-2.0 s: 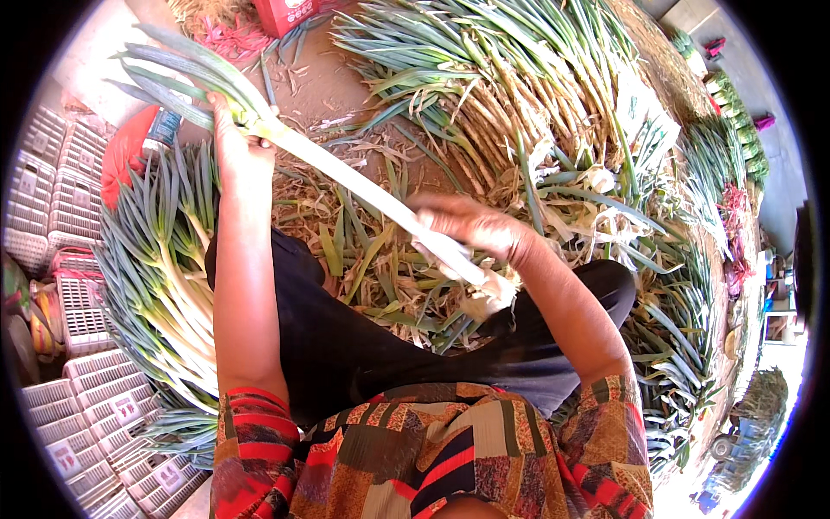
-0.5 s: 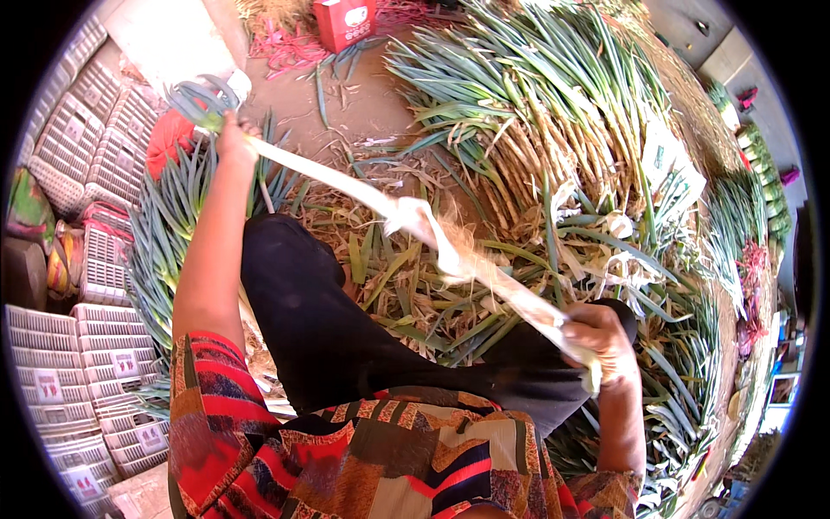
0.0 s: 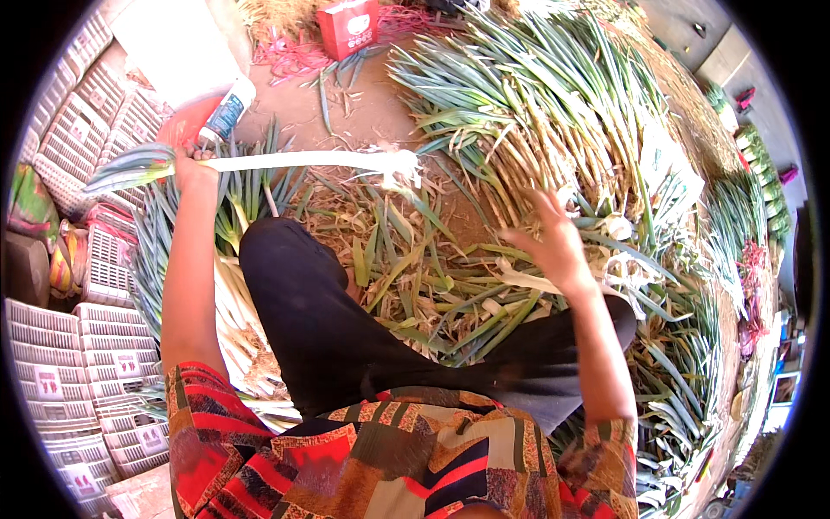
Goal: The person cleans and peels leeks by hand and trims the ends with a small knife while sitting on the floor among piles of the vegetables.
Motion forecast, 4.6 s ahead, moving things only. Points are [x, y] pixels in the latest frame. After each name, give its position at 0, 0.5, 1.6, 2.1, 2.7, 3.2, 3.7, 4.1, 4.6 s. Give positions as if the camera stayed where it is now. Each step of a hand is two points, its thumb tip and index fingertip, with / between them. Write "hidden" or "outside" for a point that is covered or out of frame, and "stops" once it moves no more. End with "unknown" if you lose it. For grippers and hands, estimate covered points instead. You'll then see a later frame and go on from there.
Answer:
long leek: [253, 162] [270, 181] [273, 183] [294, 188] [300, 190] [303, 197] [298, 198] [358, 146] [572, 217]
left hand: [175, 146]/[188, 150] [189, 140]/[200, 151] [178, 136]/[183, 156] [200, 131]/[205, 149] [212, 129]/[216, 146] [216, 130]/[217, 151] [215, 125]/[218, 150] [342, 73]/[347, 89] [492, 303]/[483, 291]
right hand: [506, 235]/[528, 192] [495, 231]/[486, 230] [496, 210]/[497, 212] [427, 252]/[422, 229] [438, 243]/[438, 236] [486, 213]/[479, 213] [563, 229]/[560, 226] [416, 236]/[422, 216] [583, 164]/[581, 175]

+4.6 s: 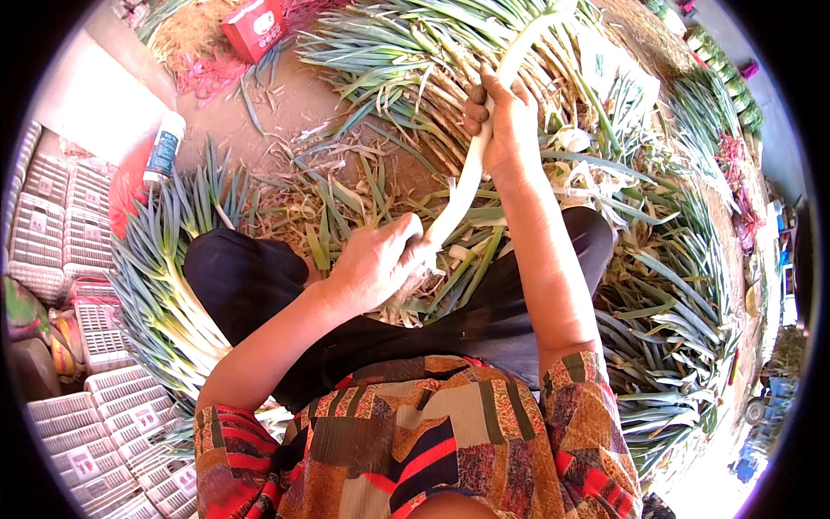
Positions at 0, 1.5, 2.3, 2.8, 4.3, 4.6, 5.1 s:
long leek: [485, 130] [526, 163] [534, 172] [528, 172] [520, 177] [525, 179] [494, 144]
left hand: [426, 248]/[413, 238] [427, 201]/[423, 193] [427, 224]/[422, 230] [455, 220]/[457, 233] [464, 229]/[460, 271] [438, 297]/[412, 298] [427, 289]/[413, 276]
right hand: [482, 71]/[485, 83] [533, 127]/[533, 137] [540, 140]/[539, 144] [528, 145]/[529, 149] [518, 143]/[524, 146] [540, 144]/[536, 146] [483, 120]/[488, 123]

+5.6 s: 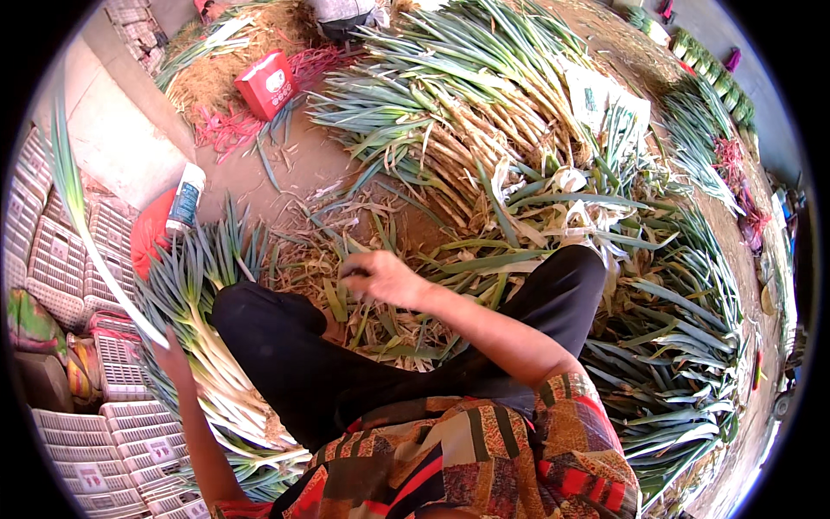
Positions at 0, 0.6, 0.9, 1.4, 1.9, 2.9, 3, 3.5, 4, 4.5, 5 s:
thick leek: hidden hidden hidden [450, 109] [449, 120] [395, 155] [393, 155] [324, 208] [303, 197] [305, 201] [346, 198]
left hand: [173, 332]/[167, 334] [205, 282]/[197, 277] [353, 269]/[348, 259] [368, 279]/[365, 264] [375, 284]/[374, 267] [354, 185]/[349, 184] [348, 178]/[345, 179] [303, 166]/[310, 171] [296, 161]/[305, 174] [250, 161]/[276, 159] [310, 164]/[314, 160]
right hand: [346, 281]/[344, 278] [362, 275]/[366, 271] [373, 225]/[379, 217] [457, 141]/[480, 117] [465, 146]/[474, 134] [399, 231]/[411, 218] [395, 237]/[407, 222] [339, 237]/[351, 212] [361, 261]/[346, 255] [363, 221]/[374, 215] [359, 189]/[359, 195]

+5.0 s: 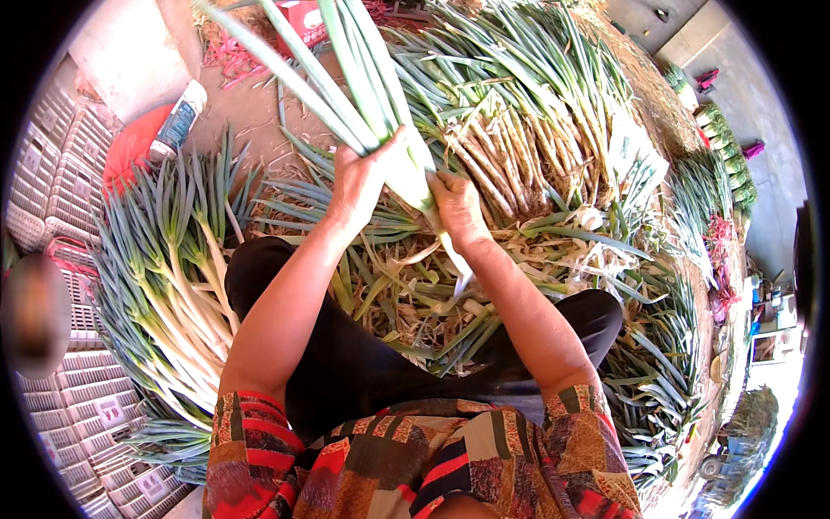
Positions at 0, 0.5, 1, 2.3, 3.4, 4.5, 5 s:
thick leek: [409, 179] [382, 158] [374, 167] [381, 171] [360, 155] [322, 154] [318, 172]
left hand: [399, 131]/[395, 125] [335, 103]/[329, 93] [339, 107]/[328, 99] [357, 110]/[370, 120] [334, 102]/[346, 106] [278, 95]/[293, 103] [288, 101]/[307, 118]
right hand: [426, 173]/[417, 177] [495, 209]/[502, 192] [397, 207]/[404, 201] [404, 166]/[396, 175] [374, 261]/[366, 258] [414, 264]/[419, 233] [383, 231]/[370, 241]

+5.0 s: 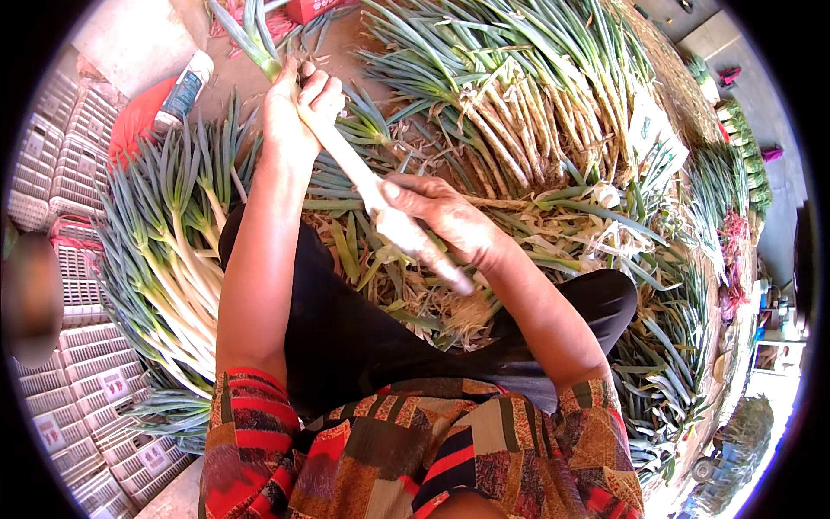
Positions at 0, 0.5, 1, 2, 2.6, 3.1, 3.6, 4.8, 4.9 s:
thick leek: [322, 130] [273, 120] [316, 126] [269, 126] [318, 122] [333, 126] [418, 104] [612, 228] [613, 232]
left hand: [290, 58]/[310, 74] [197, 89]/[216, 93] [244, 69]/[260, 86] [207, 110]/[215, 118] [254, 75]/[269, 90] [292, 47]/[303, 73] [404, 79]/[427, 101] [560, 278]/[554, 287] [562, 288]/[555, 296]
right hand: [389, 190]/[375, 202] [620, 191]/[618, 191] [426, 131]/[384, 157] [693, 259]/[684, 258] [481, 168]/[492, 153] [416, 197]/[408, 210] [424, 143]/[422, 150] [631, 194]/[627, 199] [636, 197]/[630, 202]

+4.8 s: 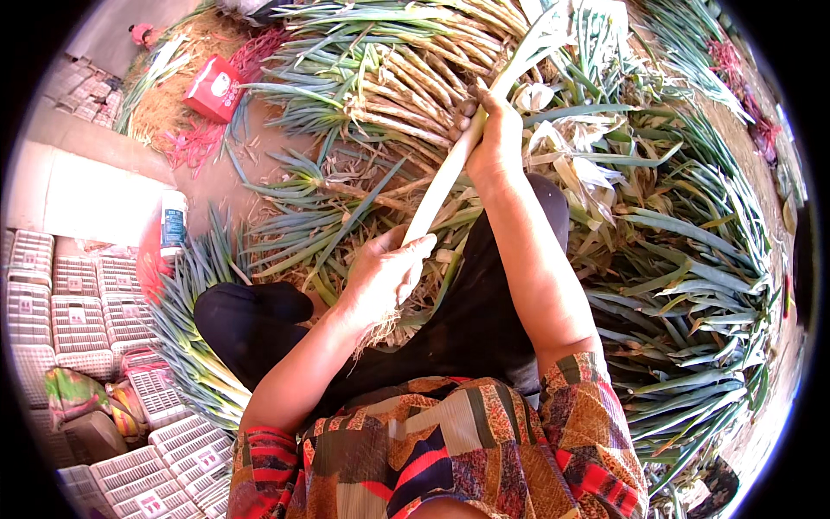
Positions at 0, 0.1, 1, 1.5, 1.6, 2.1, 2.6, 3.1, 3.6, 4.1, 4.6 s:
thick leek: [467, 143] [471, 145] [486, 140] [502, 148] [496, 148] [482, 146] [420, 174] [175, 228] [198, 354] hidden hidden
left hand: [426, 237]/[428, 248] [438, 244]/[434, 257] [390, 231]/[386, 235] [294, 242]/[297, 251] [292, 241]/[306, 251] [395, 301]/[391, 288] [390, 279]/[386, 289] [201, 330]/[202, 326] [220, 381]/[204, 378] [337, 260]/[330, 250] [337, 284]/[333, 266]
right hand: [479, 87]/[479, 96] [486, 85]/[486, 96] [516, 87]/[529, 92] [544, 83]/[555, 91] [538, 82]/[550, 89] [505, 87]/[511, 92] [439, 119]/[434, 130] [393, 152]/[394, 156] [402, 177]/[403, 180] [369, 242]/[376, 233] [388, 243]/[399, 216]

